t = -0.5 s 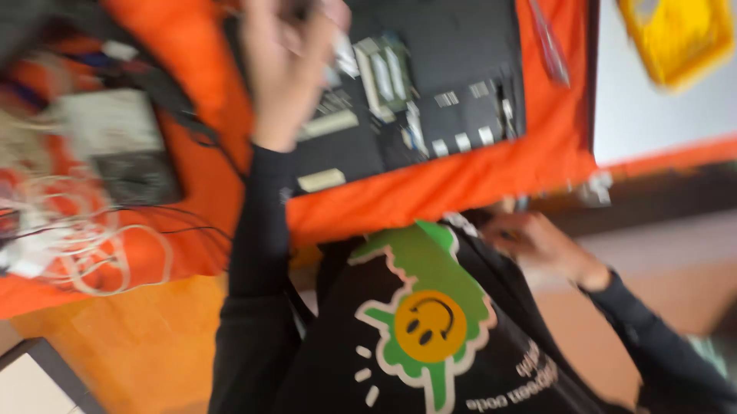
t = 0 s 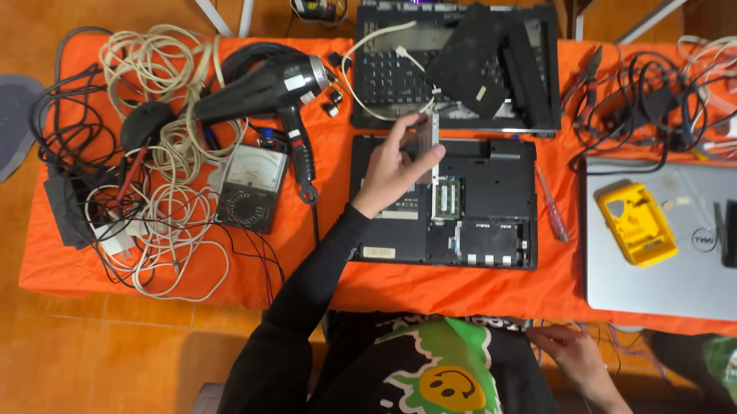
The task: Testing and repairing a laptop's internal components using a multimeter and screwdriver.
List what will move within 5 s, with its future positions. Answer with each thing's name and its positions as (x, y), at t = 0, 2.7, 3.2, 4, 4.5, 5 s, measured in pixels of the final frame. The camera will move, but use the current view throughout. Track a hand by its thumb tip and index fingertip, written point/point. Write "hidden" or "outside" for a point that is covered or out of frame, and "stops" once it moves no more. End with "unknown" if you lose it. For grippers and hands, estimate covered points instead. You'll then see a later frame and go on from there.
right hand: (535, 340)/(530, 332) (463, 334)/(453, 328) unknown

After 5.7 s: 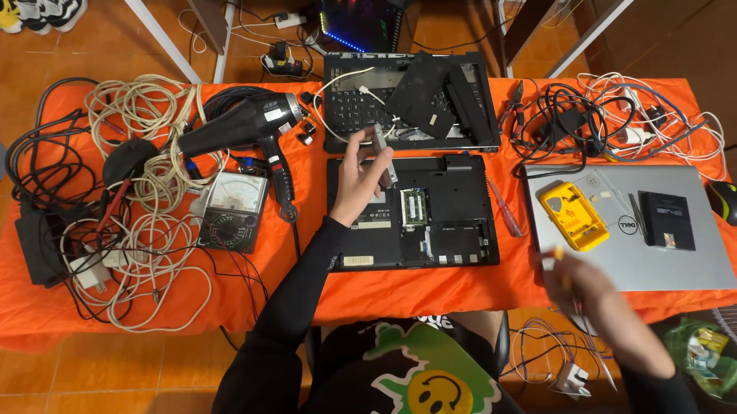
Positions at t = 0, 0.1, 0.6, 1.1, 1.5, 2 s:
hard drive in silver caddy: (383, 158) (382, 155) (377, 154) (370, 150) stops
yellow and red screwdriver: (565, 278) (573, 226) (500, 83) (499, 85) (476, 98) (467, 114)
left hand: (389, 154)/(378, 130) (387, 154)/(376, 129) (382, 152)/(364, 124) (373, 149)/(353, 123) (370, 153)/(350, 126) (371, 151)/(350, 129)
right hand: (559, 262)/(542, 272) (574, 215)/(550, 218) (496, 77)/(506, 54) (501, 79)/(520, 63) (478, 94)/(497, 74) (477, 108)/(489, 84)

